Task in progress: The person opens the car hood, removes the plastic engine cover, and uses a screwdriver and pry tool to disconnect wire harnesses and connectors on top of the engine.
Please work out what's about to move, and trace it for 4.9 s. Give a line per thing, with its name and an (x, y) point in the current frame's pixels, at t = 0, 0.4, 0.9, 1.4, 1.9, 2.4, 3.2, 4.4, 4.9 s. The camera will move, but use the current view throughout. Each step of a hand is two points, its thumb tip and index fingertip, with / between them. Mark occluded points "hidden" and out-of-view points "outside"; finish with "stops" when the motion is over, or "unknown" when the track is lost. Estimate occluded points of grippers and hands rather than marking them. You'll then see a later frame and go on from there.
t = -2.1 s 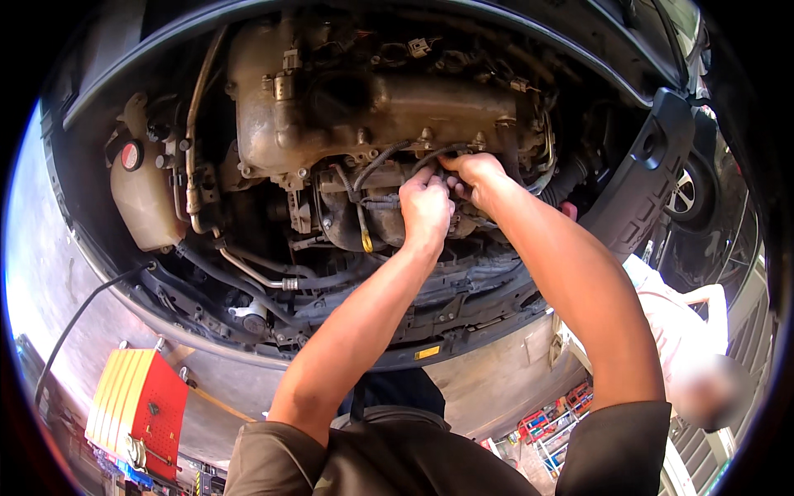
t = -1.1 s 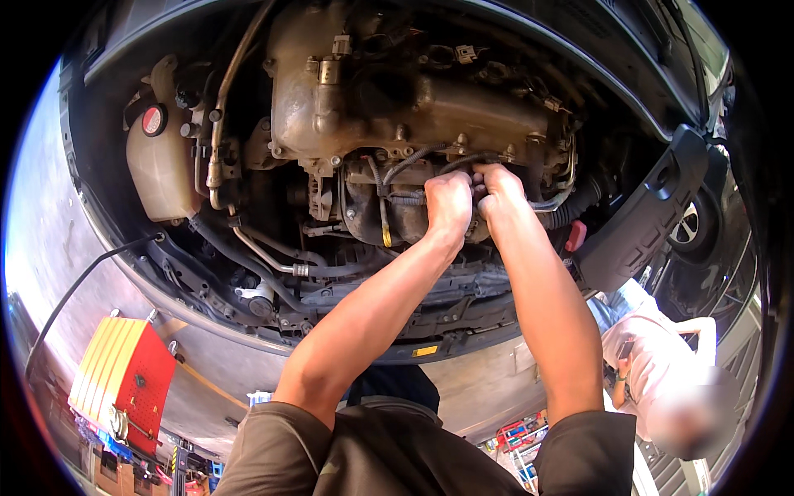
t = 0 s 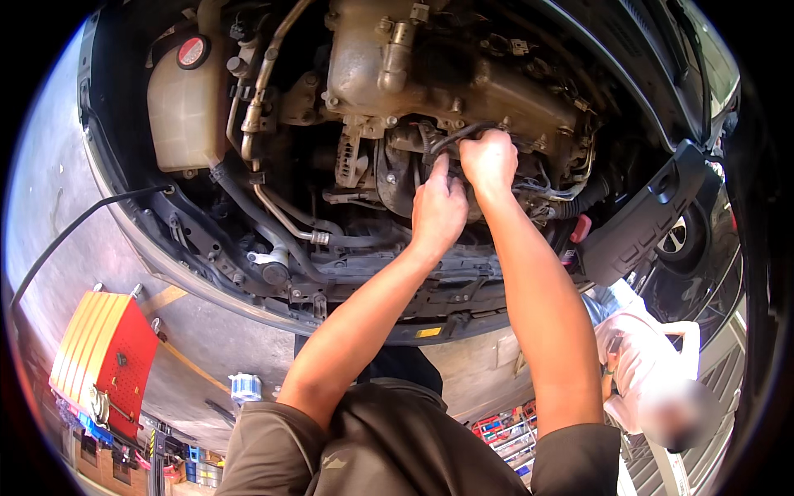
gray corrugated wire harness: (462, 133) (452, 138) (456, 129) (466, 132) (492, 140) stops
left hand: (457, 178)/(445, 156) (443, 187)/(440, 160) (475, 216)/(452, 182) (451, 205)/(450, 180) (455, 167)/(465, 137) (444, 170)/(453, 135) unknown
right hand: (465, 139)/(471, 142) (467, 141)/(468, 144) (470, 133)/(471, 136) (453, 140)/(459, 140) (503, 151)/(505, 142) (493, 156)/(492, 152) (548, 69)/(543, 56) (553, 78)/(548, 59) (556, 80)/(549, 59)

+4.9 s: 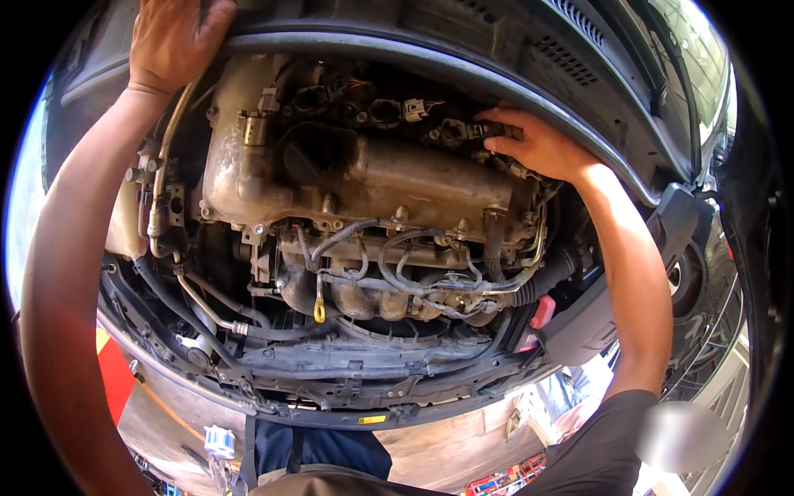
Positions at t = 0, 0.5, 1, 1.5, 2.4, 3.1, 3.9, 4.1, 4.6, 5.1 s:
right hand: (488, 143)/(482, 117) (491, 143)/(487, 116) (482, 144)/(479, 118) (479, 146)/(476, 115) (475, 146)/(480, 120) (483, 146)/(482, 120) (423, 129)/(423, 100) (418, 130)/(424, 103) (432, 107)/(422, 103) (429, 102)/(417, 103)

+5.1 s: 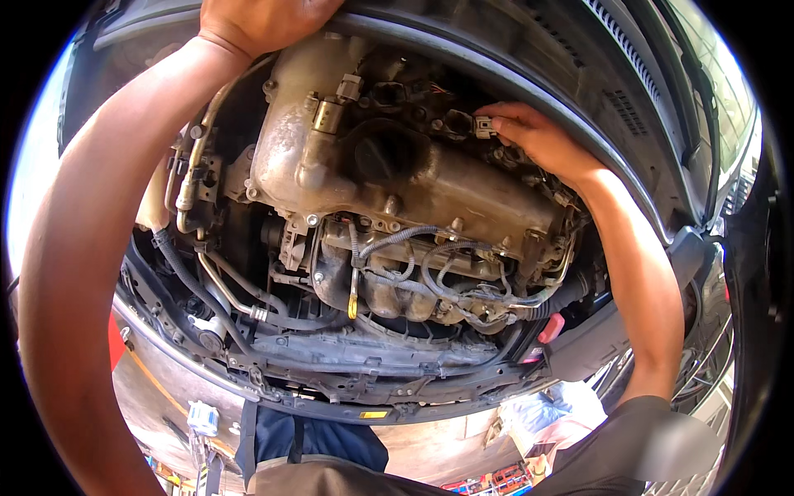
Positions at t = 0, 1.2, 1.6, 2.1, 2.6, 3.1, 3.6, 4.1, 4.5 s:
left hand: outside outside (467, 138)/(465, 126) (477, 145)/(475, 121) (476, 143)/(466, 128) (471, 139)/(479, 118) (467, 117)/(480, 113) (455, 104)/(477, 106) (448, 100)/(473, 100)
right hand: (492, 119)/(477, 117) (510, 125)/(498, 114) (500, 131)/(497, 123) (498, 137)/(491, 130) (497, 130)/(490, 113) (498, 123)/(481, 110) (488, 123)/(486, 111) (524, 115)/(514, 111) (508, 117)/(507, 113)

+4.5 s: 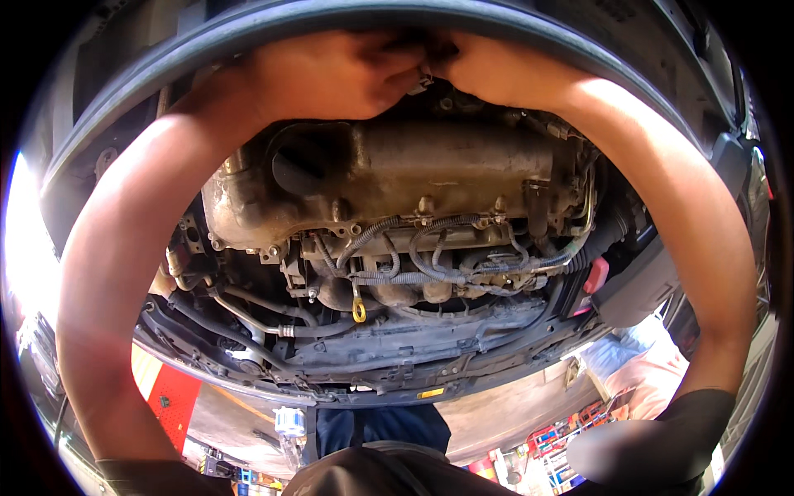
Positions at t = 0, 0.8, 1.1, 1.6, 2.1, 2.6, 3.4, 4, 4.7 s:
left hand: (367, 69)/(398, 55) (452, 105)/(441, 93) (466, 69)/(459, 50) (366, 437)/(364, 426) (333, 442)/(346, 441) (310, 449)/(309, 448) (259, 445)/(264, 441) (216, 437)/(217, 434) (168, 405)/(172, 396)
right hand: (441, 58)/(445, 52) (480, 75)/(461, 59) (509, 75)/(491, 49) (476, 436)/(482, 411) (506, 389)/(506, 377) (396, 396)/(401, 393) (197, 382)/(202, 380) (150, 444)/(151, 432) (159, 452)/(157, 445)

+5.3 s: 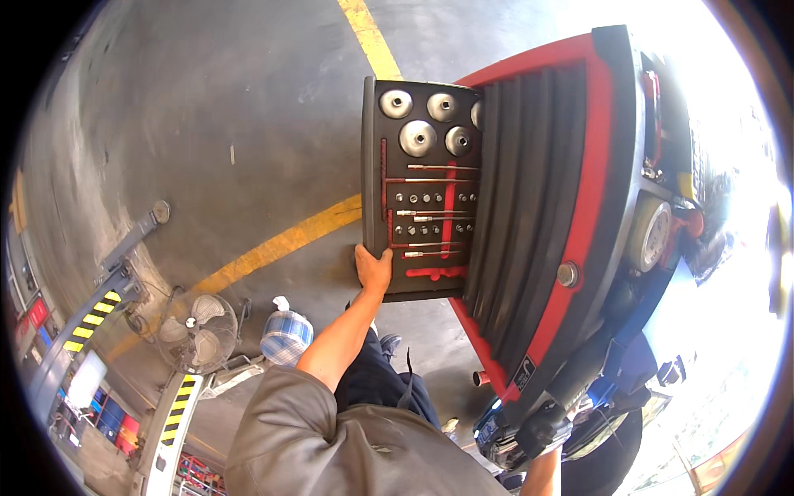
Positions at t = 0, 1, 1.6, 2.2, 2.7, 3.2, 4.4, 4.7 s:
small black-handled screwdriver: hidden (397, 157) (383, 160) (362, 235) (490, 321) (544, 358) (607, 403) (605, 404)
tool drawer with screwdrivers: (511, 205) (419, 196) (414, 198) hidden hidden hidden hidden hidden
left hand: (391, 250)/(369, 246) (372, 253)/(353, 259) (369, 169)/(370, 162) (393, 248)/(400, 248) (415, 352)/(412, 347) (542, 376)/(541, 371) (603, 412)/(605, 410) (602, 412)/(604, 411)
right hand: (550, 398)/(555, 392) (572, 388)/(565, 380) (572, 381)/(564, 368) (560, 391)/(546, 380) (476, 451)/(469, 443) (511, 442)/(508, 436) (578, 425)/(582, 422) (578, 421)/(583, 417)

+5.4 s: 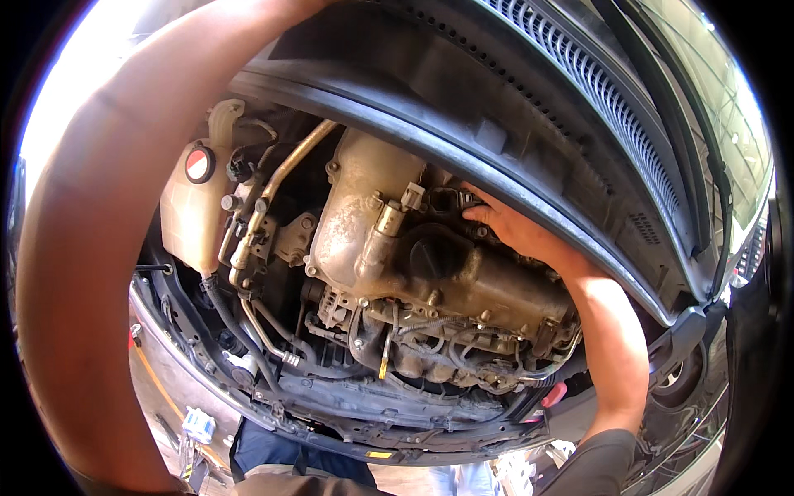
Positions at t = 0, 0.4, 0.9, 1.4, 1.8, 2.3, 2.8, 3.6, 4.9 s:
small black-handled screwdriver: hidden hidden hidden hidden hidden hidden hidden (470, 304) (497, 282)
left hand: outside outside outside outside outside outside outside (470, 336)/(465, 329) (491, 309)/(495, 326)
right hand: (478, 217)/(471, 178) (472, 216)/(473, 180) (471, 216)/(474, 181) (474, 214)/(476, 179) (477, 216)/(481, 178) (470, 214)/(468, 181) (470, 200)/(467, 174) (550, 233)/(558, 216) (522, 239)/(519, 213)

